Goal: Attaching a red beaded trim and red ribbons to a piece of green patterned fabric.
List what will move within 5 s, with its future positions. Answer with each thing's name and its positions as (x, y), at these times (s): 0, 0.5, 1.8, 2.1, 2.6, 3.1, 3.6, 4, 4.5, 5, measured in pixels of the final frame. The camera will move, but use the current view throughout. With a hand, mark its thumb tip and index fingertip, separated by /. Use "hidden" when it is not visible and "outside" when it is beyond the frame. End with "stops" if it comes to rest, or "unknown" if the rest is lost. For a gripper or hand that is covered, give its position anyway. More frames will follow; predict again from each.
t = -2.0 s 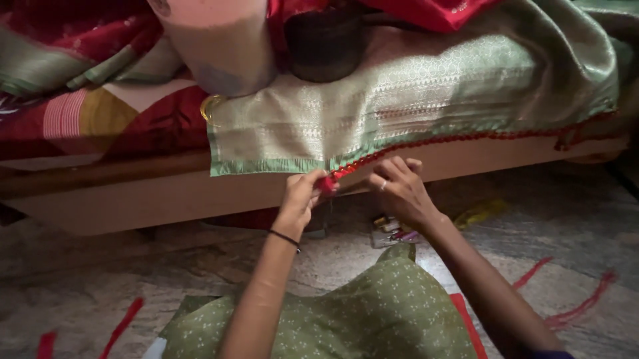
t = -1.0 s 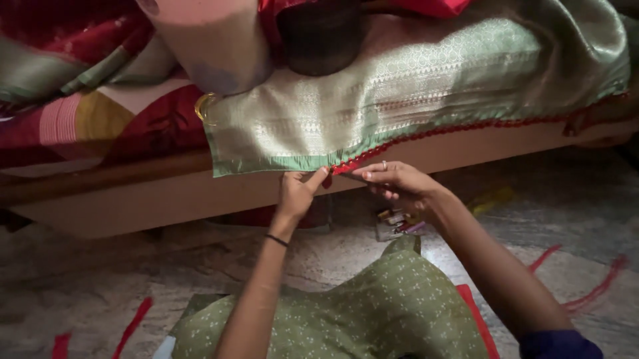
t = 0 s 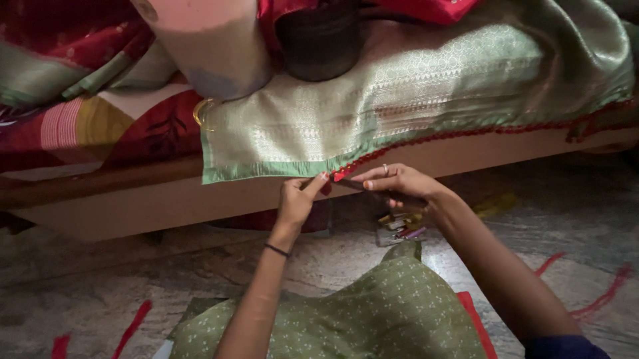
dark brown comb: (384, 193) (375, 195) (362, 322) stops
red thread tassel: (326, 186) (328, 181) (319, 176) (321, 177) (336, 176) (324, 171) hidden hidden hidden hidden
left hand: (324, 176)/(328, 178) (323, 172)/(331, 176) (321, 180)/(327, 178) (322, 181)/(322, 179) (330, 172)/(337, 179) (321, 170)/(323, 170) (316, 182)/(317, 175) (322, 181)/(314, 181) stops
right hand: (368, 187)/(355, 182) (370, 189)/(362, 190) (350, 226)/(343, 221) (322, 169)/(315, 179) (335, 182)/(324, 180) (335, 189)/(336, 180) (229, 105)/(227, 100) (204, 91)/(201, 88) (210, 92)/(215, 91) (206, 94)/(203, 87)

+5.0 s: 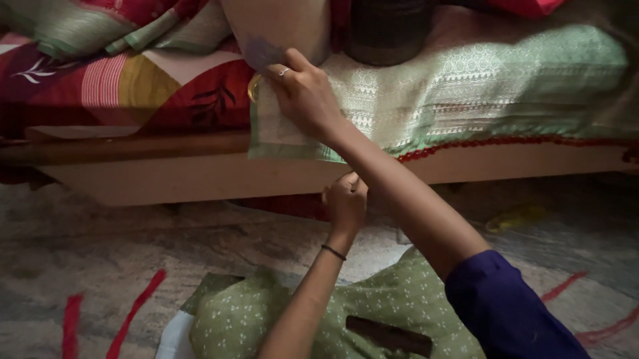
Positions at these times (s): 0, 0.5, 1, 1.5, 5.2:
left hand: (364, 176)/(365, 184) (361, 183)/(363, 189) (367, 174)/(369, 179) (367, 173)/(370, 172) (375, 171)/(373, 169)
right hand: (269, 77)/(266, 68) (272, 81)/(263, 78) (262, 64)/(269, 69) (275, 69)/(278, 64) outside

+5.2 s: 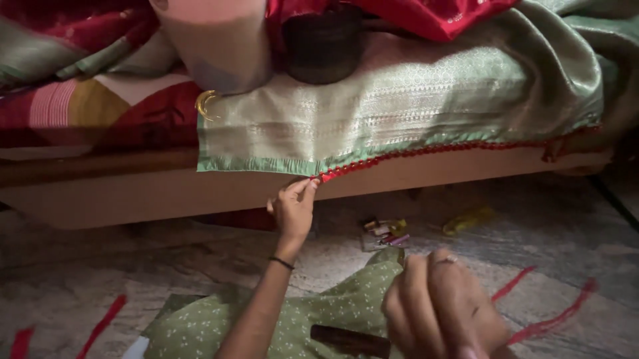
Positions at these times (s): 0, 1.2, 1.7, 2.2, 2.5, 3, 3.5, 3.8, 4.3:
red thread tassel: (315, 181) (316, 182) (313, 177) (315, 181) (314, 182) (320, 189) (316, 191) (313, 194) (309, 189)
gold thread strand: hidden (507, 307) (420, 231) (366, 186) (343, 166) (324, 183) (321, 182) hidden hidden
left hand: (314, 182)/(313, 181) (316, 183)/(314, 183) (313, 179)/(313, 180) (313, 182)/(312, 183) (313, 183)/(310, 181) (318, 187)/(325, 192) (317, 188)/(318, 188) (314, 194)/(315, 195) (310, 191)/(309, 190)
right hand: outside (511, 255)/(508, 262) unknown

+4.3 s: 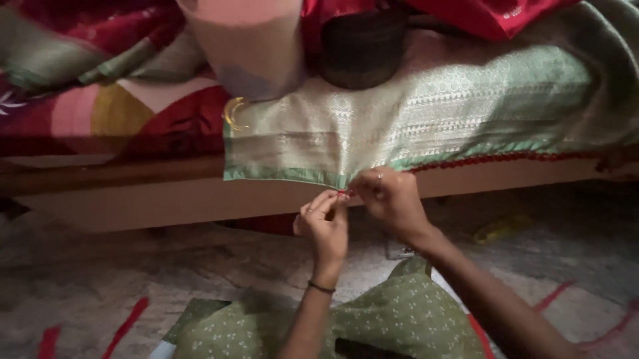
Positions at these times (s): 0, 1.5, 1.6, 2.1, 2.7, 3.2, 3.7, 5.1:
gold thread strand: hidden hidden hidden hidden hidden hidden (362, 184) (344, 186)
left hand: (344, 197)/(342, 196) (344, 198)/(347, 196) (343, 198)/(347, 197) (340, 202)/(335, 200) (338, 200)/(341, 201) (346, 198)/(343, 196) (347, 193)/(350, 198) (338, 183)/(336, 184)
right hand: (352, 186)/(349, 184) (350, 203)/(347, 191) (351, 202)/(349, 192) (331, 194)/(325, 189) (349, 205)/(347, 193) (359, 209)/(352, 195) (364, 200)/(364, 195) (352, 193)/(349, 193)

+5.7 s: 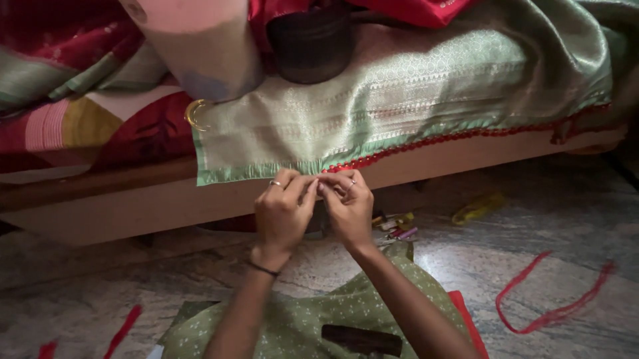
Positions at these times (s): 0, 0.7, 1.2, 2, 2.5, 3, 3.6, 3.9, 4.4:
gold thread strand: (315, 181) (318, 180) hidden hidden hidden (309, 169) (312, 165) hidden hidden
left hand: (314, 183)/(309, 179) (306, 173)/(301, 177) (317, 184)/(317, 182) (311, 177)/(306, 174) (307, 170)/(306, 170) (302, 166)/(304, 168) (293, 159)/(309, 162) (314, 157)/(322, 173) (294, 171)/(309, 163)
right hand: (321, 184)/(319, 177) (328, 182)/(327, 184) (333, 178)/(334, 176) (321, 178)/(320, 171) (317, 182)/(318, 173) (316, 174)/(316, 172) (333, 157)/(332, 155) (330, 153)/(328, 153) (332, 202)/(333, 193)

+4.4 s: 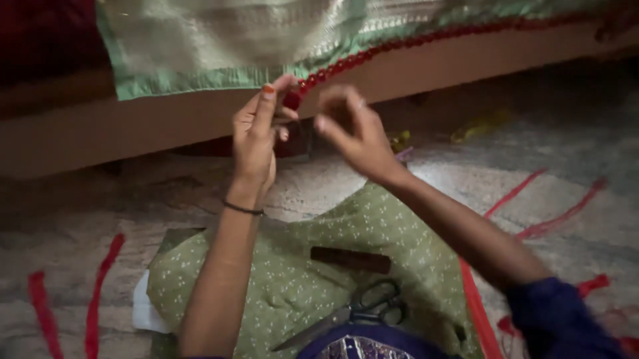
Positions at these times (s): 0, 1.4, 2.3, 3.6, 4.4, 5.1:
black-handled scissors: (351, 314) (376, 182) (375, 166) (404, 113) (393, 105) (394, 111)
red thread tassel: (292, 100) (280, 92) (282, 93) (290, 109) (292, 112) (286, 82)
left hand: (272, 88)/(291, 79) (266, 98)/(269, 98) (272, 100)/(274, 100) (290, 113)/(306, 112) (292, 117)/(307, 117) (292, 111)/(302, 114)
right hand: (321, 126)/(322, 116) (399, 209)/(407, 219) (384, 194)/(399, 202) (428, 155)/(440, 131) (412, 142)/(426, 128) (441, 139)/(426, 132)

